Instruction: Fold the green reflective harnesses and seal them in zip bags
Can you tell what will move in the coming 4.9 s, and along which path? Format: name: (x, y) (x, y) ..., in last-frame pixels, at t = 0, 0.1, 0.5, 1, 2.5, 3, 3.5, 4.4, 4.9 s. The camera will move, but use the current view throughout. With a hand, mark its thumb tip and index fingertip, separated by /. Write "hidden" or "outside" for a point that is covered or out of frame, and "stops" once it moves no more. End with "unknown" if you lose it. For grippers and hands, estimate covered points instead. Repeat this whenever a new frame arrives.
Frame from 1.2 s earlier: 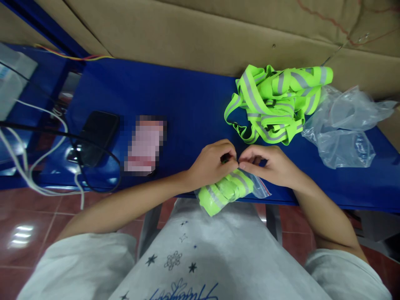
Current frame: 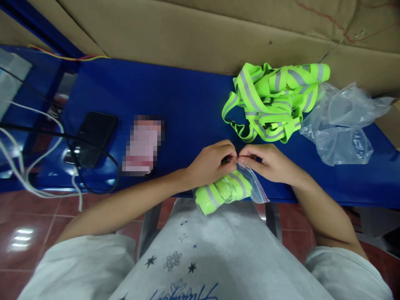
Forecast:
clear zip bag with folded green harness: (229, 187) (229, 186) (229, 187) (230, 185) (230, 182) (230, 183) (231, 183) (229, 182) (241, 166)
left hand: (235, 160)/(235, 164) (234, 159)/(234, 163) (236, 160)/(239, 154) (241, 156)/(240, 156) (237, 150)/(238, 153) (238, 152)/(239, 153) (237, 153)/(236, 154) (236, 149)/(238, 151) (242, 174)/(243, 141)
right hand: (239, 162)/(240, 164) (240, 160)/(242, 162) (243, 155)/(243, 159) (244, 157)/(242, 158) (240, 154)/(242, 154) (240, 155)/(243, 156) (239, 160)/(241, 159) (237, 153)/(240, 153) (264, 137)/(259, 136)

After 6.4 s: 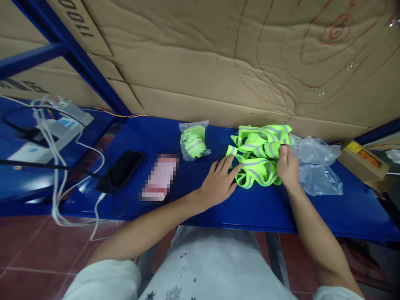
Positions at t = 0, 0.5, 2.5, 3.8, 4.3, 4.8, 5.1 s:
green reflective harness with black buckle: (258, 158) (253, 156) (287, 136) (246, 162) (247, 161) (245, 163) (248, 161)
green reflective harness: (272, 138) (268, 134) (292, 155) stops
left hand: (235, 182)/(241, 166) (239, 188)/(248, 177) (241, 169)/(241, 171) (235, 162)/(226, 156) (236, 166)/(229, 164) (235, 168)/(228, 166) (234, 164)/(227, 162)
right hand: (282, 148)/(275, 147) (265, 157)/(261, 150) (333, 91)/(315, 82) (238, 146)/(246, 147) (242, 146)/(244, 144) (237, 173)/(227, 152) (266, 154)/(253, 138)

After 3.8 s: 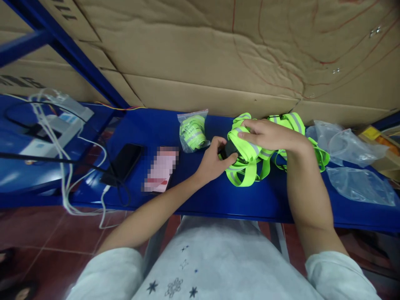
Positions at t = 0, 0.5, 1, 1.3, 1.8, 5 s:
left hand: (235, 153)/(226, 147) (237, 157)/(230, 154) (236, 159)/(229, 157) (235, 155)/(228, 153) (232, 153)/(229, 143) (89, 77)/(109, 82)
right hand: (238, 135)/(247, 136) (242, 135)/(246, 133) (237, 164)/(227, 143) (270, 143)/(255, 127) (243, 152)/(228, 137) outside

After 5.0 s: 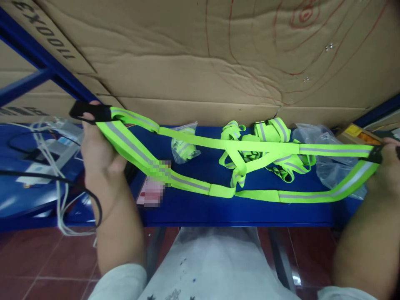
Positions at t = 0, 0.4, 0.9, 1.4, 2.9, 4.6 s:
green reflective harness with black buckle: (236, 163) (234, 163) (235, 166) (236, 168) (230, 171) (242, 171)
left hand: (82, 107)/(100, 108) (95, 110)/(108, 109) (97, 118)/(111, 124) (107, 119)/(122, 123) (98, 116)/(113, 115) (33, 125)/(70, 113)
right hand: (382, 141)/(386, 138) (264, 171)/(259, 162) (259, 177)/(251, 180) (263, 178)/(257, 172) (231, 209)/(226, 190) unknown

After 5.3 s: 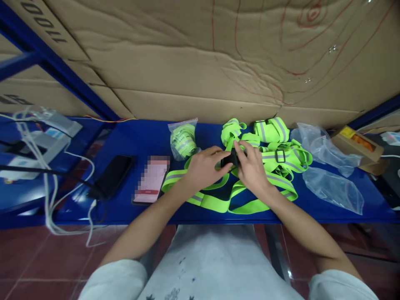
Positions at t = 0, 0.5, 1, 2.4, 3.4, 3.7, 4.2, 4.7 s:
left hand: (229, 162)/(230, 154) (229, 167)/(229, 159) (228, 166)/(227, 158) (226, 169)/(227, 157) (226, 165)/(229, 156) (228, 166)/(233, 156) (234, 170)/(229, 142) (234, 170)/(236, 162)
right hand: (243, 161)/(234, 139) (246, 161)/(238, 139) (241, 161)/(238, 141) (233, 171)/(225, 151) (229, 171)/(226, 149) (228, 172)/(227, 151) (235, 169)/(239, 144) (243, 172)/(236, 142)

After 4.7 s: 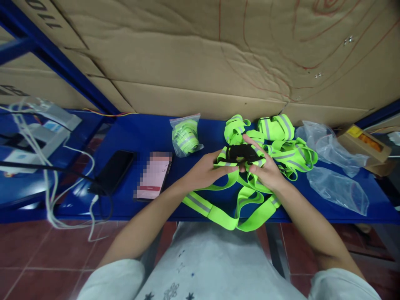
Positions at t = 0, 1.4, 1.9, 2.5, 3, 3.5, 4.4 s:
left hand: (239, 168)/(240, 160) (242, 171)/(236, 160) (242, 177)/(237, 148) (236, 164)/(229, 161) (239, 166)/(222, 151) (243, 168)/(239, 159) (241, 168)/(236, 162)
right hand: (248, 170)/(241, 139) (241, 168)/(240, 160) (245, 164)/(248, 168) (252, 154)/(253, 155) (250, 158)/(250, 165) (247, 161)/(242, 167) (245, 160)/(236, 165)

